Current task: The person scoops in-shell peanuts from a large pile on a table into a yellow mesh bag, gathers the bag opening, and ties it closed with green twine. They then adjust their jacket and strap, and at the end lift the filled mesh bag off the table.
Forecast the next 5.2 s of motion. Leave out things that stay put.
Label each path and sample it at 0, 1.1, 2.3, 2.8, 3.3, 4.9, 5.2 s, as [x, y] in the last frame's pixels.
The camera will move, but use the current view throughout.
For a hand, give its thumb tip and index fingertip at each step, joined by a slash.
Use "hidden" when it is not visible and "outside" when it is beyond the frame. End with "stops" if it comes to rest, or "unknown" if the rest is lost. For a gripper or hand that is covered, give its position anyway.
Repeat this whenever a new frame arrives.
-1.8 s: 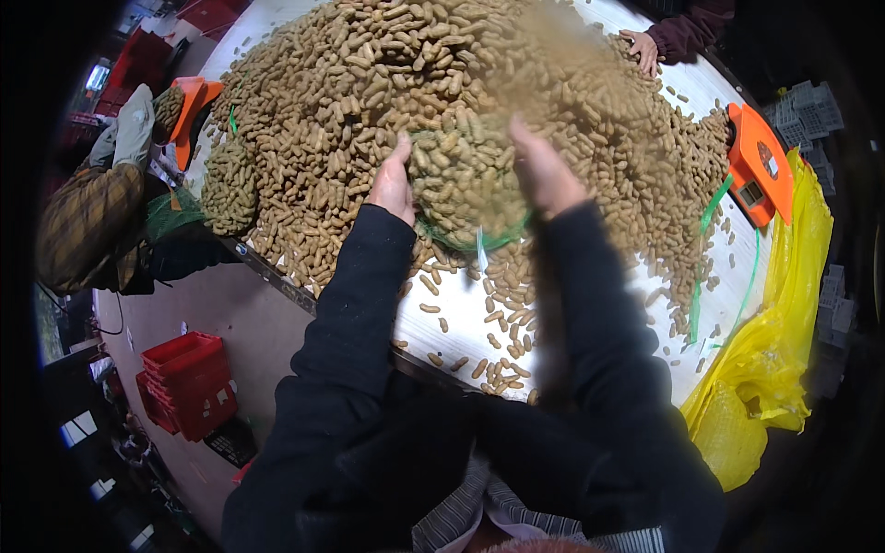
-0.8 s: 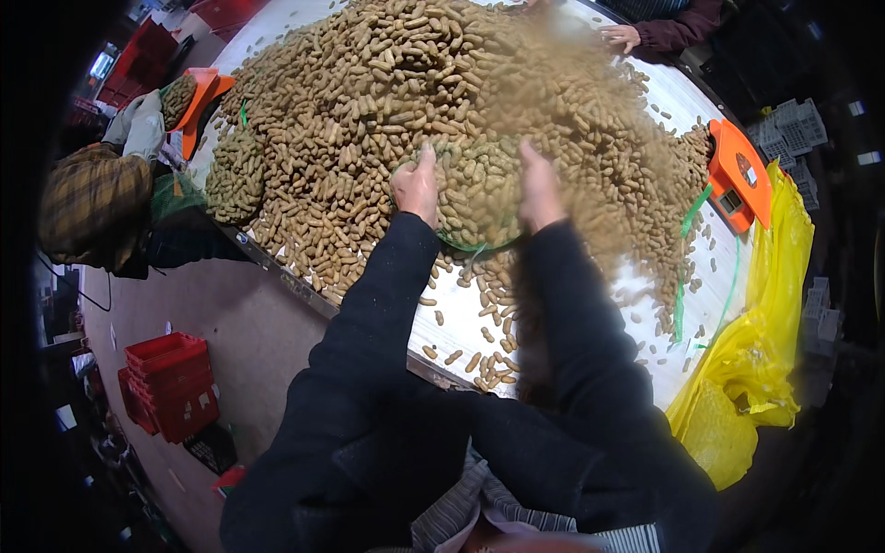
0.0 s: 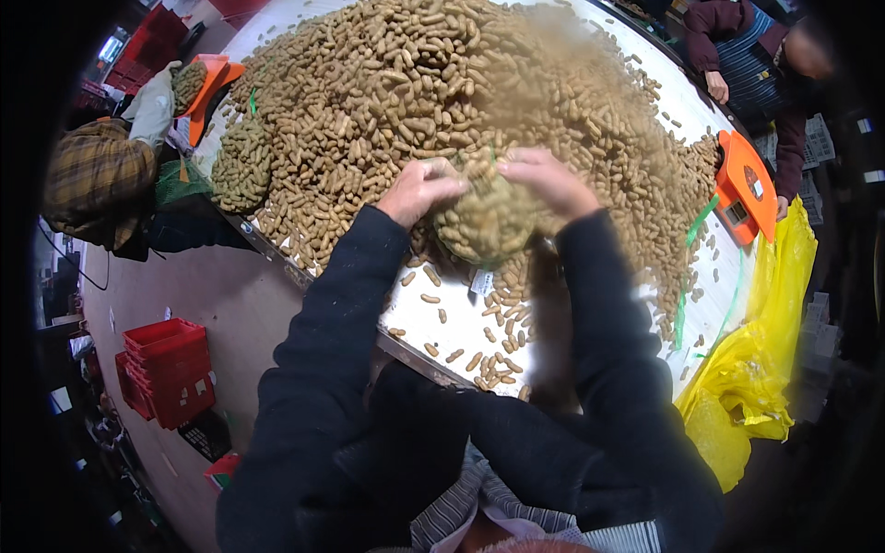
green mesh bag: [484, 210] [513, 272] [510, 269] [495, 278] [499, 269] [244, 178] [237, 158]
left hand: [463, 188]/[464, 191] [432, 276]/[426, 283] [428, 257]/[427, 252] [424, 245]/[428, 243] [421, 247]/[425, 245] [187, 110]/[196, 105] [201, 140]/[208, 140]
right hand: [498, 165]/[499, 176] [594, 272]/[586, 288] [604, 292]/[593, 301] [568, 299]/[567, 307] [626, 271]/[622, 274] [647, 302]/[640, 303] [639, 314]/[636, 316]

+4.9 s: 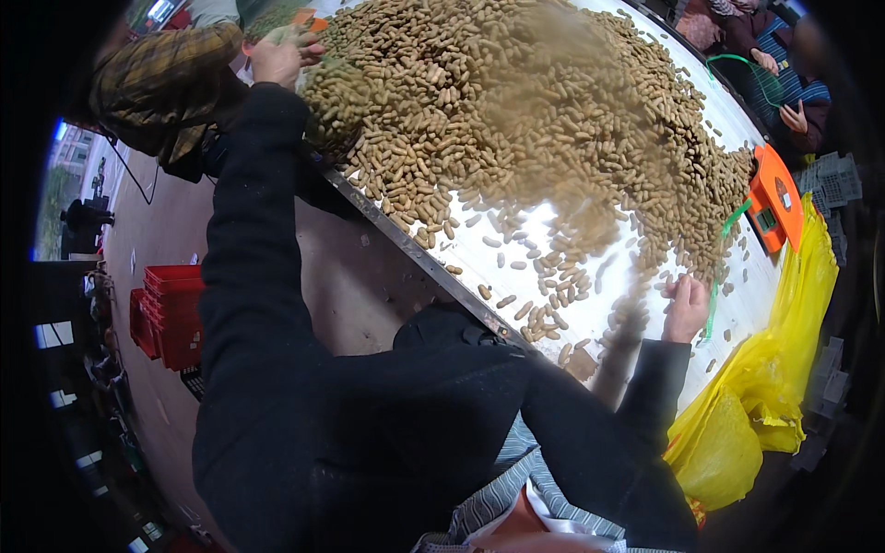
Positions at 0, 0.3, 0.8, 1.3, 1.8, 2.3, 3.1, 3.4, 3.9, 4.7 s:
green mesh bag: [336, 100] [317, 96] stops
green mesh bag: [719, 263] [719, 263] [710, 282] [635, 216] [497, 208] [585, 257] [544, 244] [566, 270] [572, 289] [570, 294]
left hand: [295, 29]/[300, 29] [282, 75]/[286, 78] [345, 132]/[349, 130] [516, 223]/[519, 224] [484, 135]/[495, 142] [591, 237]/[591, 243] [533, 154]/[537, 169] [573, 200]/[568, 204] [587, 260]/[589, 252] [584, 269]/[585, 262]
right hand: [686, 276]/[679, 277] [677, 293]/[673, 296] [698, 322]/[706, 326] [575, 274]/[577, 275] [550, 318]/[552, 314] [611, 246]/[602, 230] [519, 324]/[512, 328] [644, 267]/[639, 254] [593, 288]/[577, 282] [588, 299]/[570, 295]

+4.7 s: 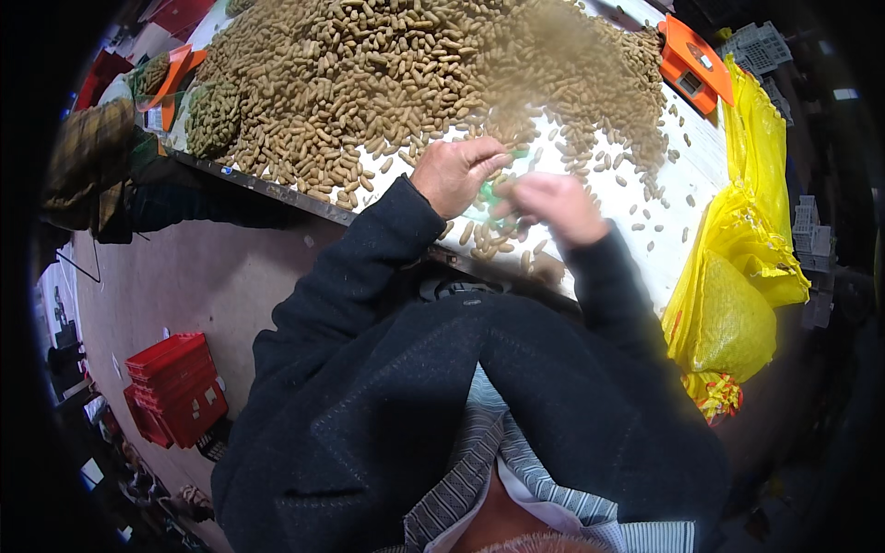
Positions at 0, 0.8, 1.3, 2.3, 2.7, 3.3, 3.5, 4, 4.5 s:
green mesh bag: [498, 191] [506, 183] [482, 190] [469, 184] [498, 194] [469, 199] [457, 189] [447, 170] [416, 100]
left hand: [502, 163]/[502, 156] [507, 172]/[494, 186] [495, 199]/[479, 209] [410, 148]/[413, 158] [450, 192]/[439, 195] [415, 152]/[404, 171] [371, 131]/[398, 150] [315, 79]/[341, 156] [348, 96]/[372, 74]
right hand: [517, 189]/[498, 193] [517, 177]/[521, 184] [492, 212]/[503, 214] [546, 179]/[538, 189] [569, 154]/[565, 167] [528, 191]/[524, 205] [499, 199]/[503, 205] [532, 145]/[534, 178] [484, 175]/[404, 134]

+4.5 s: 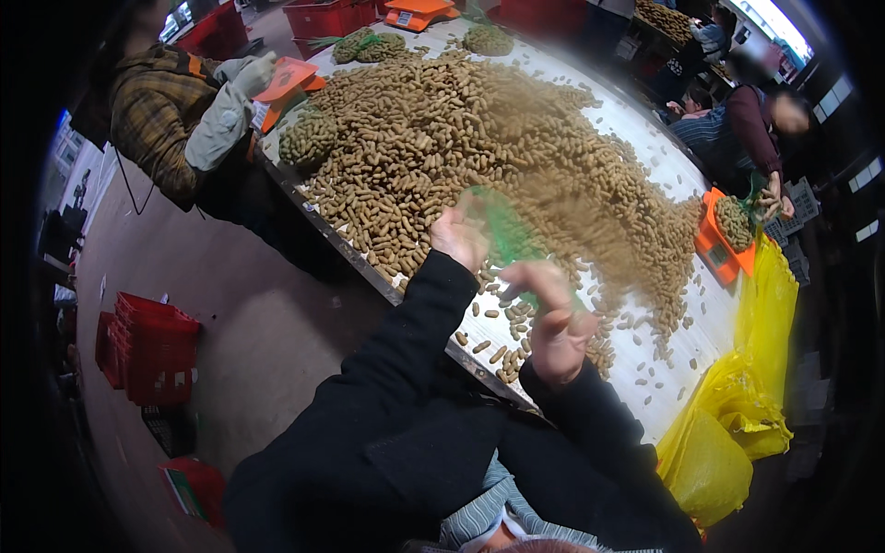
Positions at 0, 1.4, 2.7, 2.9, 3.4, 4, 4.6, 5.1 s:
green mesh bag: [509, 238] [419, 277] [443, 232] [440, 225] [500, 231] [492, 231] [516, 265] [502, 274]
left hand: [444, 202]/[469, 191] [377, 239]/[344, 228] [388, 187]/[360, 215] [389, 170]/[361, 193] [478, 162]/[448, 183] [502, 182]/[502, 185] [531, 229]/[526, 187] [484, 224]/[482, 211]
right hand: [563, 322]/[513, 273] [455, 282]/[483, 260] [505, 209]/[513, 217] [500, 208]/[500, 216] [555, 218]/[554, 220] [522, 185]/[505, 189] [538, 237]/[564, 210] [557, 260]/[567, 263]

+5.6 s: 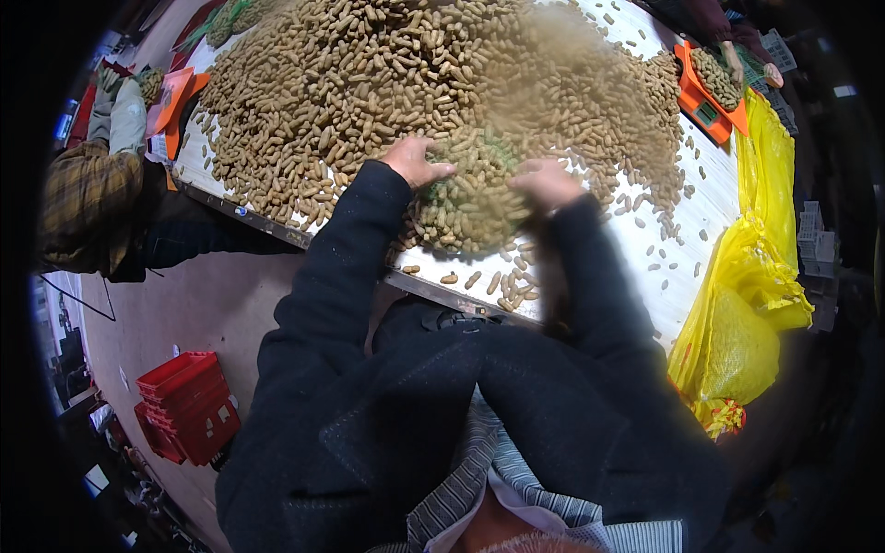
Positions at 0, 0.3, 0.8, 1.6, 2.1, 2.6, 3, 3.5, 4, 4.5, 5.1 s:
green mesh bag: [470, 198] [472, 212] [474, 214] [478, 217] [468, 208] [342, 156] [229, 121] [220, 137] [228, 134] stops
pile of in-shell peanuts: [422, 90] [422, 90] [422, 90] [422, 90] [422, 90] [422, 90] [422, 90] [422, 90] [422, 90] [453, 99] [492, 90]
left hand: [457, 174]/[434, 143] [477, 173]/[458, 182] [466, 144]/[459, 171] [495, 208]/[480, 149] [482, 166]/[476, 162] [288, 87]/[294, 94] [193, 98]/[192, 106] [192, 146]/[177, 149] [349, 201]/[329, 174] [517, 313]/[531, 287] [483, 191]/[480, 168]
right hand: [510, 181]/[512, 174] [514, 181]/[513, 194] [531, 168]/[524, 165] [529, 152]/[519, 161] [572, 139]/[568, 136] [583, 210]/[576, 213] [581, 216]/[577, 222] [572, 225]/[570, 229] [625, 281]/[654, 278] [521, 190]/[553, 166] [642, 222]/[666, 219]

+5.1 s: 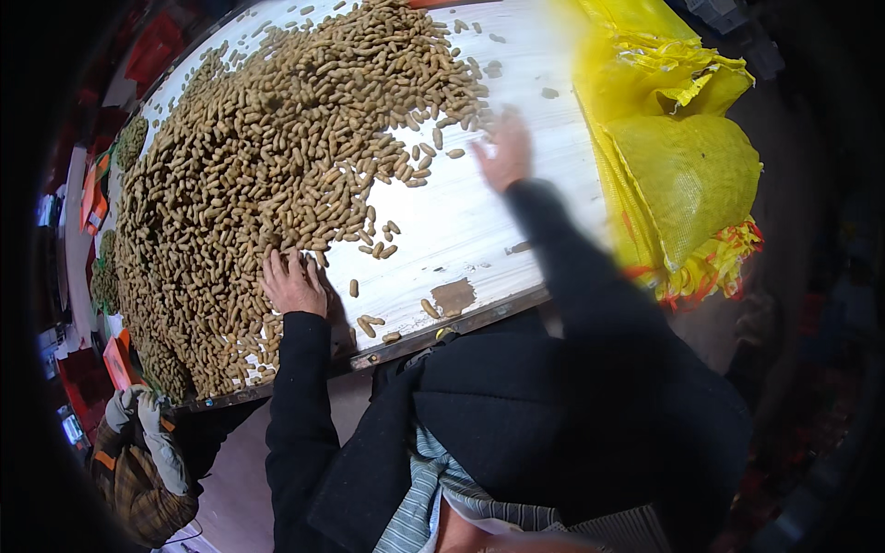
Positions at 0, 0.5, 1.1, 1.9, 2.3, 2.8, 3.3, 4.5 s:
pile of in-shell peanuts: [263, 173] [268, 178] [267, 169] [250, 200] [233, 222] [227, 228] stops
left hand: [311, 260]/[295, 246] [331, 328]/[306, 322] [331, 337]/[305, 338] [343, 327]/[312, 331] [342, 319]/[313, 325] [344, 315]/[316, 321] [342, 311]/[315, 316] [443, 423]/[445, 422]
right hand: [470, 143]/[495, 115] [502, 89]/[527, 75] [404, 66]/[412, 39] [357, 63]/[363, 47] [243, 164]/[227, 142] [497, 228]/[495, 222] [531, 285]/[544, 286] [527, 398]/[526, 399]

